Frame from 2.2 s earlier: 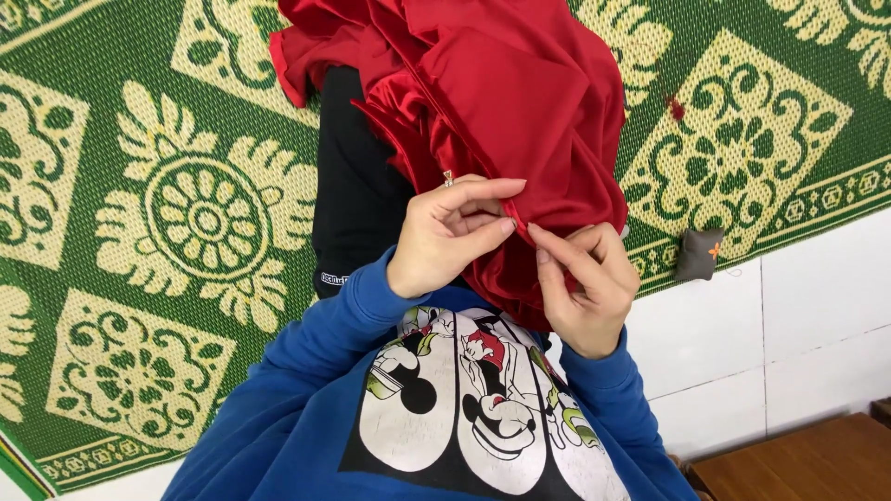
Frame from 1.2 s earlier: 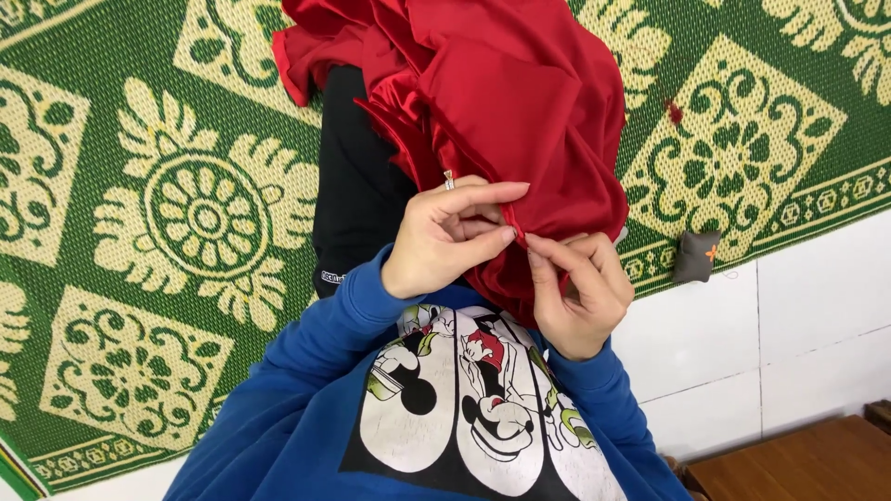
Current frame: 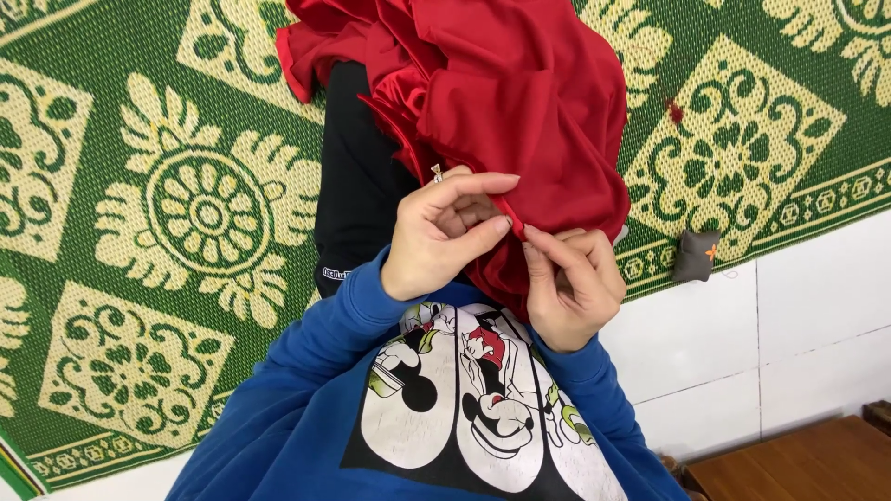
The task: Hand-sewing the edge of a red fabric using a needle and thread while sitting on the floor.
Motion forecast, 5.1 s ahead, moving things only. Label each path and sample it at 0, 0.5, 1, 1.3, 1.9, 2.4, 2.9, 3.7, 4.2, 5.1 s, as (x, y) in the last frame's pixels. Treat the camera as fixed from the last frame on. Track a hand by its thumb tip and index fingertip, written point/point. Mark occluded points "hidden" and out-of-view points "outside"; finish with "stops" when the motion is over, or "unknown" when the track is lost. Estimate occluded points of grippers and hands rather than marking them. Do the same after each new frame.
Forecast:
sewing needle with thread: hidden hidden hidden hidden hidden hidden hidden (503, 230) (499, 212) hidden
left hand: (512, 222)/(513, 175) (513, 232)/(516, 182) (513, 232)/(509, 171) (502, 222)/(500, 174) (498, 228)/(499, 182) (499, 228)/(494, 168) (491, 221)/(488, 174) (497, 236)/(494, 180) (507, 204)/(509, 174) (519, 207)/(529, 171)
right hand: (528, 234)/(531, 230) (528, 234)/(528, 234) (524, 236)/(533, 236) (527, 231)/(528, 231) (518, 233)/(517, 236) (514, 236)/(520, 236) (521, 229)/(519, 234) (512, 223)/(516, 233) (504, 213)/(516, 219) (529, 192)/(539, 180)

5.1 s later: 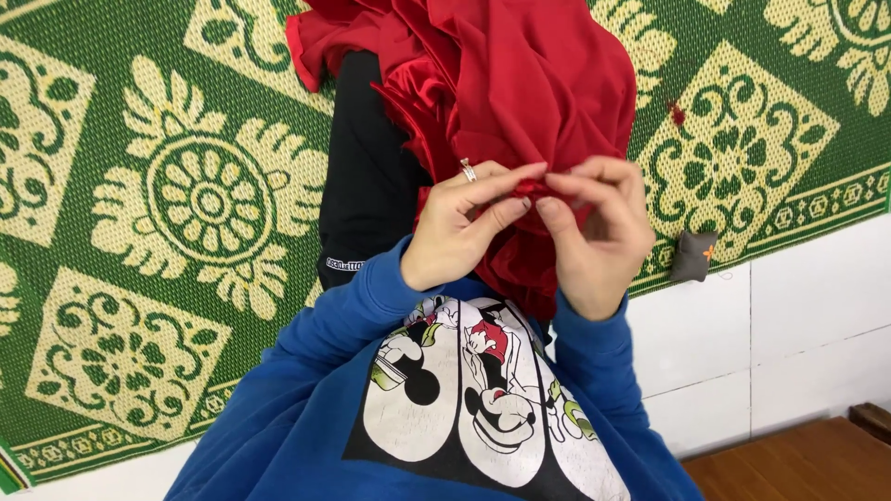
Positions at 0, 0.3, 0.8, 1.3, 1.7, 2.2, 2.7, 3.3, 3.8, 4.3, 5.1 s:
sewing needle with thread: hidden hidden (667, 154) (721, 148) (670, 154) (672, 135) (603, 184) (526, 238) (512, 228) (512, 235) (507, 238)
left hand: (530, 202)/(541, 166) (531, 213)/(544, 184) (536, 230)/(548, 192) (534, 235)/(548, 210) (552, 240)/(550, 205) (532, 224)/(529, 219) (503, 210)/(496, 146) (491, 212)/(490, 167) (492, 223)/(494, 183) (496, 225)/(496, 183) (500, 229)/(500, 180)
right hand: (540, 187)/(550, 175) (534, 196)/(540, 193) (689, 147)/(686, 152) (753, 132)/(745, 139) (681, 144)/(698, 148) (687, 135)/(703, 138) (559, 251)/(557, 255) (530, 235)/(537, 237) (524, 237)/(521, 225) (523, 235)/(522, 227) (512, 235)/(518, 235)

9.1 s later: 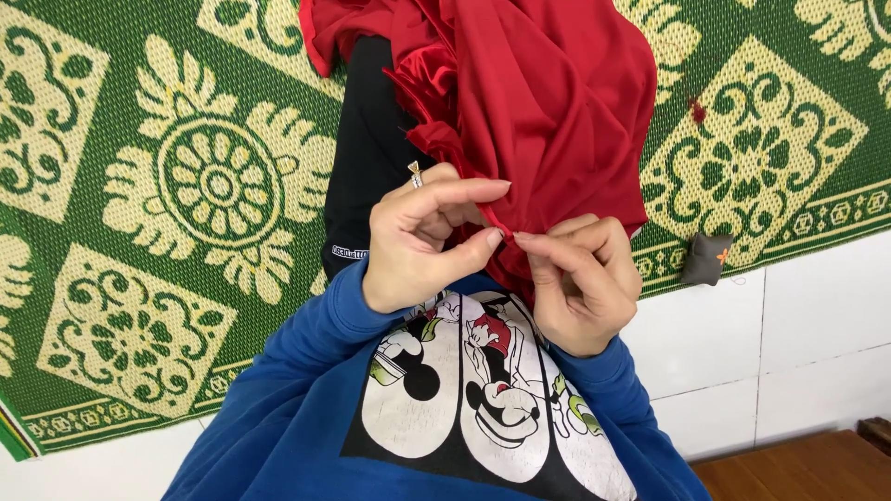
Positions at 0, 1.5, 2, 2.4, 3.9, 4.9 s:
red satin fabric: (522, 106) (521, 105) (521, 106) (521, 106) (522, 105) (548, 111)
left hand: (502, 234)/(502, 183) (492, 220)/(494, 184) (493, 223)/(488, 179) (491, 226)/(486, 186) (507, 230)/(512, 185) (523, 215)/(545, 188)
right hand: (533, 237)/(524, 237) (524, 228)/(522, 230) (517, 236)/(516, 235) (512, 237)/(513, 235) (504, 211)/(509, 225) (526, 204)/(535, 198)

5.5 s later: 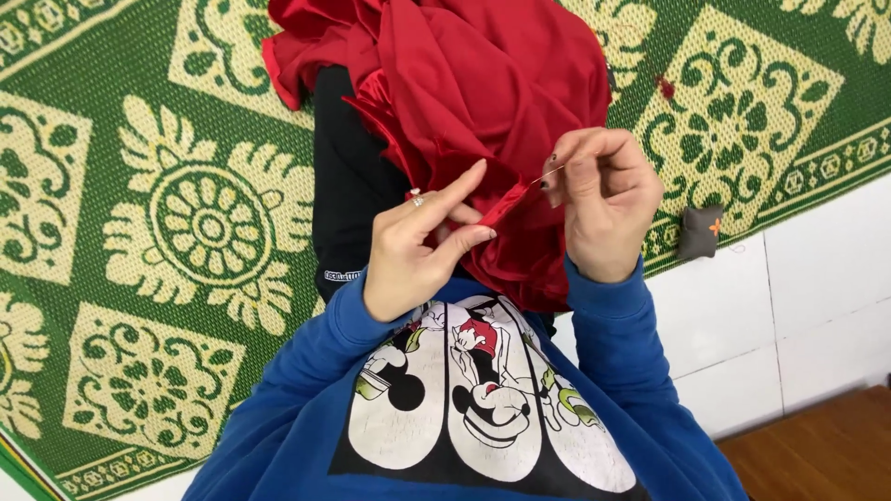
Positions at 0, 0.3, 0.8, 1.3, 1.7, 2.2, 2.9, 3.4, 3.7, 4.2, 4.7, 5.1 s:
red satin fabric: (480, 118) (473, 117) (468, 115) (468, 111) (466, 108) (461, 109) stops
sewing needle with thread: (551, 171) (602, 136) (535, 174) (526, 182) (510, 198) (489, 218) (467, 229) (464, 234) (464, 235) (465, 240) (468, 237) (455, 224)
left hand: (493, 229)/(482, 169) (487, 229)/(485, 189) (492, 218)/(483, 212) (462, 191)/(471, 195) (474, 199)/(482, 191) (439, 194)/(437, 175) (457, 229)/(444, 186) (456, 234)/(445, 193) (457, 238)/(448, 190) (457, 239)/(449, 194) (459, 238)/(442, 184) (443, 229)/(438, 190)
right hand: (578, 147)/(579, 168) (629, 134)/(624, 138) (546, 168)/(560, 173) (537, 177)/(549, 177) (502, 222)/(511, 231) (489, 212)/(497, 213) (486, 236)/(477, 227) (472, 244)/(472, 236) (480, 231)/(475, 233) (467, 241)/(472, 238) (471, 238)/(476, 234) (474, 230)/(464, 227)

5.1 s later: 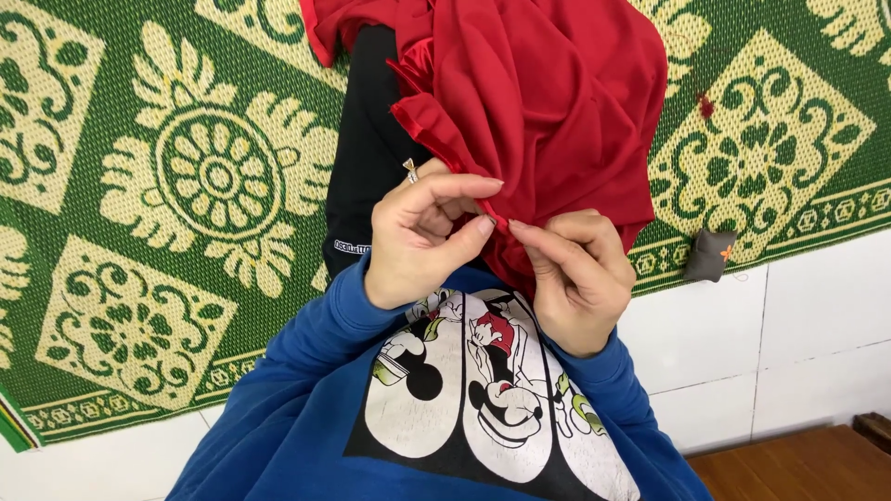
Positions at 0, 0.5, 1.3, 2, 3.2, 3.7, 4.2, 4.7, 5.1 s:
left hand: (488, 223)/(492, 183) (493, 223)/(493, 179) (496, 230)/(495, 179) (485, 220)/(482, 177) (480, 219)/(481, 178) (485, 227)/(483, 182) (497, 230)/(500, 178) (494, 208)/(500, 175) (507, 212)/(516, 171)
right hand: (524, 231)/(515, 226) (516, 237)/(514, 235) (517, 236)/(516, 234) (519, 230)/(517, 227) (516, 230)/(514, 231) (512, 231)/(513, 234) (506, 214)/(512, 230) (506, 209)/(509, 219) (527, 194)/(535, 182)

